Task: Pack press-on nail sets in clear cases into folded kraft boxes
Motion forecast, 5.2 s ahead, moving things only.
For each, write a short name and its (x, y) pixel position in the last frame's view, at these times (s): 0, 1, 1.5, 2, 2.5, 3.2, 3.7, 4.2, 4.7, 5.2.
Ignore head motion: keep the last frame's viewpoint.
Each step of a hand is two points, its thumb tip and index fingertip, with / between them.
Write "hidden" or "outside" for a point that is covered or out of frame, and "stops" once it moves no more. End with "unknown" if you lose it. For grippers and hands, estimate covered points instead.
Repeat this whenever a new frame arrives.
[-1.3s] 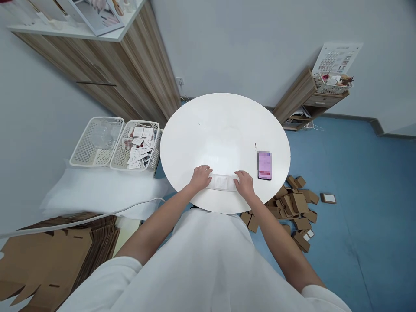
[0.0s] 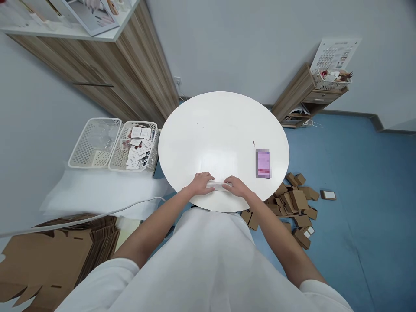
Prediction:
white foam-wrapped nail case: (218, 185) (218, 182) (218, 181) (217, 174) (223, 175) (219, 173) (214, 171) (214, 171) (211, 172) (212, 175)
left hand: (214, 189)/(215, 181) (214, 192)/(217, 181) (213, 184)/(215, 180) (204, 172)/(203, 167) (211, 177)/(212, 170) (216, 188)/(221, 178) (216, 187)/(219, 175) (217, 191)/(221, 181) (205, 183)/(197, 177) (205, 173)/(197, 170)
right hand: (223, 186)/(223, 185) (222, 192)/(220, 182) (223, 183)/(223, 182) (232, 173)/(232, 169) (236, 179)/(242, 173) (230, 173)/(234, 170) (223, 171)/(223, 169) (224, 177)/(222, 169) (220, 182)/(220, 170) (220, 184)/(219, 172)

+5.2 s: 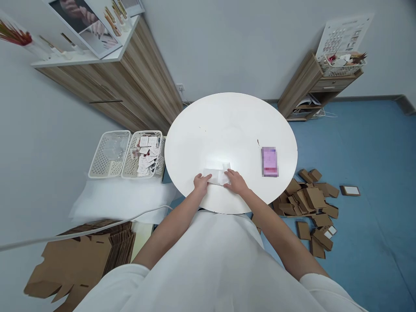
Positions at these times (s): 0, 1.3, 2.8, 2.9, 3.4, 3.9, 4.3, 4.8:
left hand: (210, 175)/(203, 173) (226, 192)/(228, 182) (218, 194)/(221, 190) (217, 193)/(221, 190) (216, 182)/(216, 175) (214, 178)/(212, 175) (214, 179)/(209, 179) (215, 179)/(212, 178)
right hand: (225, 186)/(224, 174) (225, 173)/(226, 173) (226, 194)/(221, 184) (226, 193)/(222, 185) (224, 181)/(223, 176) (226, 175)/(229, 166) (231, 180)/(232, 178) (227, 179)/(226, 176)

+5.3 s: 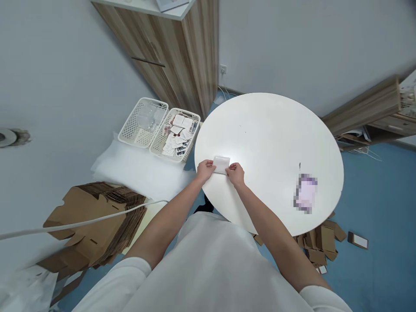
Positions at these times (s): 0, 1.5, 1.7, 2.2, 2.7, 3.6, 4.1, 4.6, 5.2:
white foam-wrapped nail case: (221, 165) (206, 145) stops
brown kraft folding box: (84, 220) (84, 220) (84, 220) (84, 220) (84, 220) (88, 222) (84, 228) (88, 229) (145, 205)
left hand: (215, 167)/(213, 163) (196, 185)/(198, 182) (193, 199)/(192, 193) (173, 228)/(167, 219) (108, 255)/(106, 249) (93, 250)/(101, 241) (98, 261)/(104, 252) (102, 267)/(101, 261) (134, 236)/(128, 229)
right hand: (227, 169)/(229, 167) (222, 194)/(223, 187) (217, 198)/(216, 191) (195, 220)/(191, 215) (143, 234)/(137, 228) (118, 234)/(121, 224) (92, 223)/(104, 202) (105, 230)/(105, 210) (161, 227)/(163, 207)

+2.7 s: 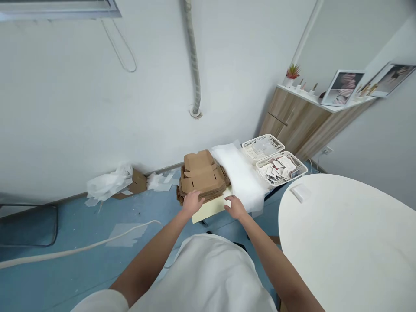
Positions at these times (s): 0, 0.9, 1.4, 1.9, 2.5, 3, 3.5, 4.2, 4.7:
brown kraft folding box: (202, 173) (202, 172) (202, 173) (205, 175) (249, 191) (321, 263) (338, 283) (345, 274) (346, 272)
left hand: (204, 199)/(203, 194) (197, 188)/(200, 187) (198, 196)/(202, 194) (203, 202)/(203, 198) (226, 203)/(218, 195) (286, 244)/(282, 238) (311, 260)/(310, 256) (312, 245)/(313, 234) (308, 263)/(315, 268)
right hand: (226, 207)/(225, 201) (217, 193)/(218, 189) (222, 175)/(228, 170) (220, 184)/(225, 174) (274, 213)/(282, 202) outside outside outside (378, 311)/(372, 297)

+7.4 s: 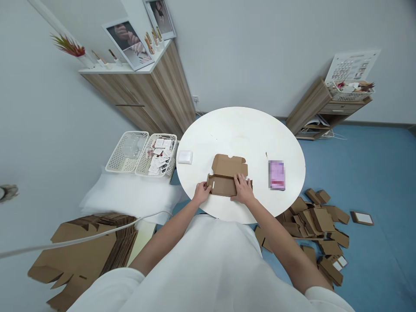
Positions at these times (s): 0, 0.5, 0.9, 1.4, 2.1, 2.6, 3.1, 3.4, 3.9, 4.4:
brown kraft folding box: (228, 177) (227, 178) (225, 179) (222, 177) (226, 178) (230, 174) (234, 166) stops
left hand: (211, 187)/(209, 184) (213, 185)/(214, 186) (211, 187)/(211, 187) (214, 194)/(210, 175) (216, 200)/(219, 176) (224, 197)/(225, 173) (230, 184)/(223, 164) (224, 181)/(220, 176) (224, 181)/(220, 177) (221, 179)/(218, 176)
right hand: (232, 199)/(234, 176) (231, 202)/(232, 177) (231, 204)/(231, 178) (229, 202)/(230, 178) (245, 197)/(256, 190) (244, 191)/(246, 184) (248, 179)/(250, 175) (248, 180)/(249, 177) (247, 178)/(248, 176) (251, 176)/(255, 174)

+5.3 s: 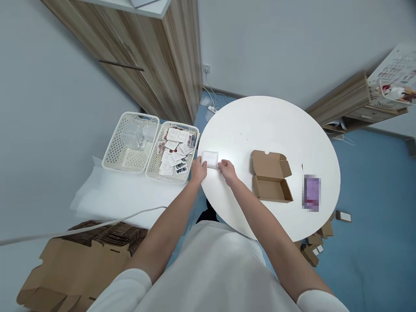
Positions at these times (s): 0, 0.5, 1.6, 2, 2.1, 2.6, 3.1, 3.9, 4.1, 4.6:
white foam-wrapped nail case: (210, 159) (226, 165) (280, 198) (278, 204) (278, 207) (284, 213) (284, 213) (284, 213) (284, 213) hidden
brown kraft folding box: (271, 178) (271, 178) (271, 178) (271, 178) (271, 178) (269, 186) (270, 185) (270, 191) (270, 192) (268, 198)
left hand: (205, 162)/(202, 156) (220, 168)/(217, 161) (269, 209)/(266, 196) (265, 213)/(265, 203) (264, 215)/(264, 202) (271, 222)/(270, 209) (271, 223)/(272, 207) (265, 192)/(259, 177) (269, 192)/(255, 172) (255, 204)/(263, 191)
right hand: (219, 164)/(220, 161) (232, 169)/(234, 168) (279, 197)/(277, 197) (276, 205)/(273, 203) (275, 210)/(272, 206) (294, 194)/(295, 185) (293, 188)/(288, 181) (296, 200)/(292, 192) (296, 202)/(292, 190) (291, 209)/(287, 195)

